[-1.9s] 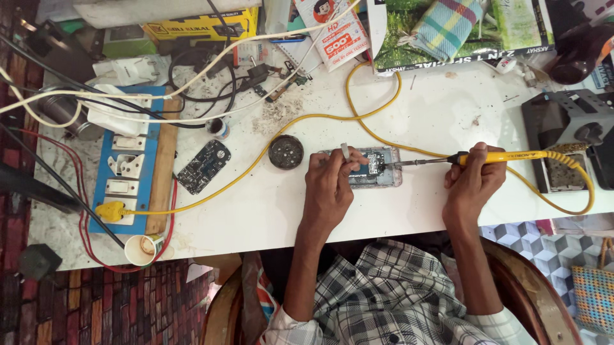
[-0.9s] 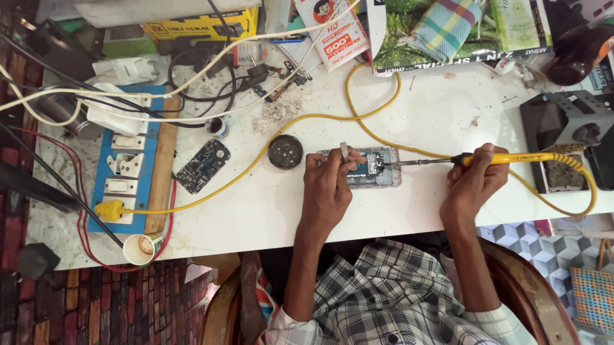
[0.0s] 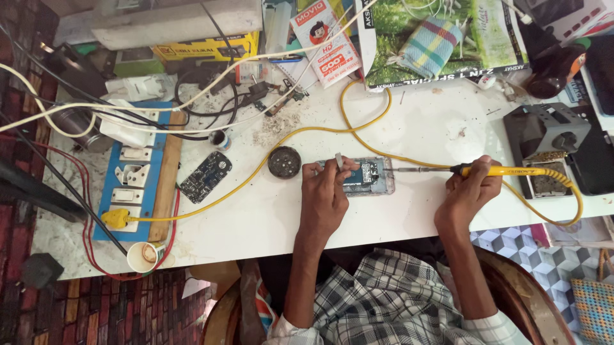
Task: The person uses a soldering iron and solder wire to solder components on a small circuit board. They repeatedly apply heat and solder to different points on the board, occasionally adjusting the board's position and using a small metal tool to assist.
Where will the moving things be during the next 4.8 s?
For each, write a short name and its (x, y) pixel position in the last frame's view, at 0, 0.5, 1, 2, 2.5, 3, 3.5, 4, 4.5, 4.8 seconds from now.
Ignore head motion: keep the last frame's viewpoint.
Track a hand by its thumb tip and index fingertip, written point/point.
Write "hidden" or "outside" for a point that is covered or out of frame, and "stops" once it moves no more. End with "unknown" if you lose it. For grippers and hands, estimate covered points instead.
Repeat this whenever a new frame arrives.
metal tweezers: (340, 165) (324, 178) (320, 170) (328, 177) (340, 157) (349, 155) (350, 157) hidden hidden hidden
left hand: (338, 176)/(349, 165) (326, 184)/(336, 170) (323, 181)/(332, 165) (336, 184)/(344, 168) (353, 164)/(363, 159) (356, 162)/(368, 161) (357, 162)/(368, 158) (409, 177)/(426, 165) (422, 198)/(440, 188) (405, 211)/(421, 201)
right hand: (488, 156)/(473, 173) (482, 158)/(476, 158) (491, 154)/(476, 161) (500, 160)/(490, 163) (498, 159)/(487, 162) (494, 150)/(477, 162) (489, 151)/(475, 158) stops

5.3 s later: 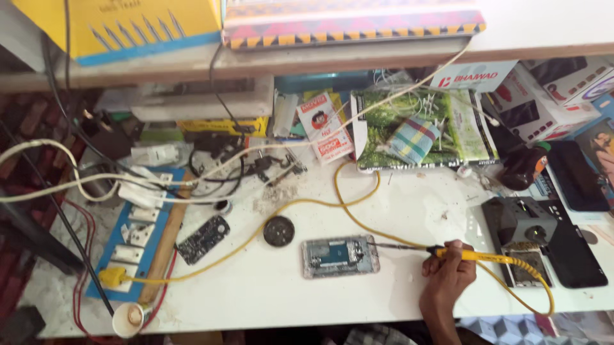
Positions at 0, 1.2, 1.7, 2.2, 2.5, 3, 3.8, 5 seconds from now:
yellow soldering iron: (445, 253) (447, 253) (447, 254) (447, 254) (446, 254) (441, 252) (438, 249) (433, 250)
metal tweezers: hidden (278, 293) (293, 297) (283, 270) (302, 256) (309, 256) (302, 249) (306, 251)
left hand: (348, 318)/(358, 315) (293, 271)/(293, 272) (313, 277)/(308, 270) (304, 262)/(304, 260) (308, 258)/(312, 252) (315, 255)/(315, 255) stops
right hand: (458, 242)/(444, 248) (461, 244)/(448, 248) (461, 244)/(448, 251) (461, 244)/(449, 251) (459, 243)/(448, 247) (456, 241)/(445, 248) (451, 238)/(440, 246) (445, 240)/(435, 247)

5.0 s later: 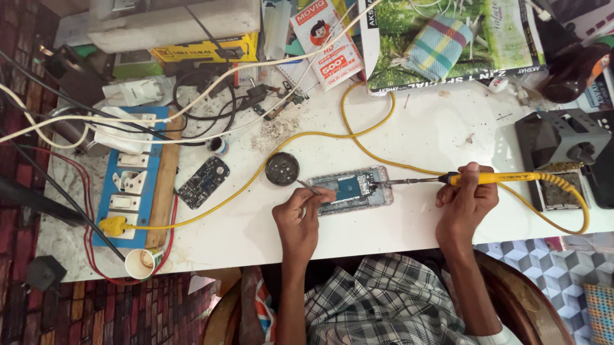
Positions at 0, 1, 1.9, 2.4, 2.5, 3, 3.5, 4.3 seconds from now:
metal tweezers: (311, 189) (313, 191) (312, 192) (316, 194) (318, 192) (318, 182) (323, 185) (315, 186)

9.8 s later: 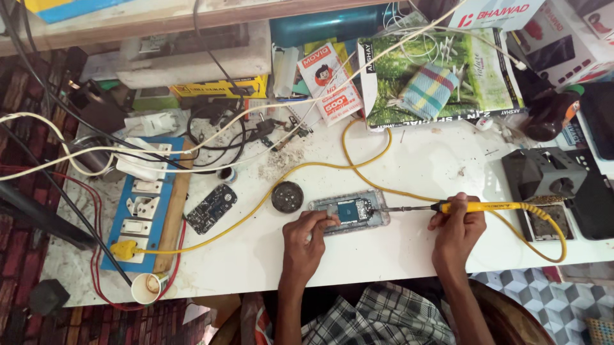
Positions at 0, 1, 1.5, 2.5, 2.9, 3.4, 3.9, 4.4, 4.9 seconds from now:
yellow soldering iron: (451, 207) (452, 214) (452, 213) (450, 214) (450, 214) (444, 215) (442, 213) (438, 213) (443, 212)
metal tweezers: (313, 218) (311, 224) (312, 225) (319, 224) (321, 222) stops
right hand: (463, 196)/(450, 205) (466, 202)/(453, 211) (465, 200)/(453, 210) (464, 201)/(451, 212) (463, 201)/(451, 213) (458, 202)/(447, 213) stops

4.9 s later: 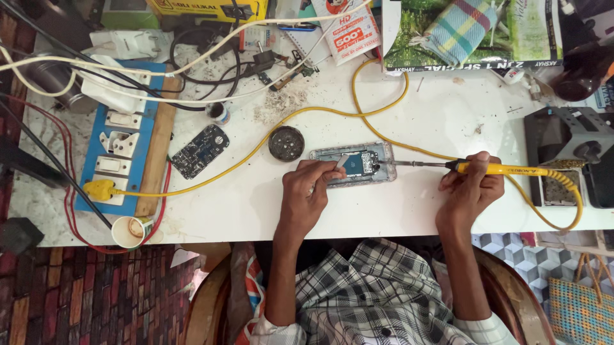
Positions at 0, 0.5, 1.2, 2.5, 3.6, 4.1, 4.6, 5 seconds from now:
yellow soldering iron: (467, 168) (465, 172) (463, 171) (454, 174) (460, 170) stops
right hand: (485, 154)/(467, 169) (484, 158)/(466, 169) (482, 157)/(465, 168) (473, 159)/(459, 174) (476, 157)/(461, 168) (476, 155)/(462, 167) (481, 157)/(466, 168) (477, 152)/(462, 165)

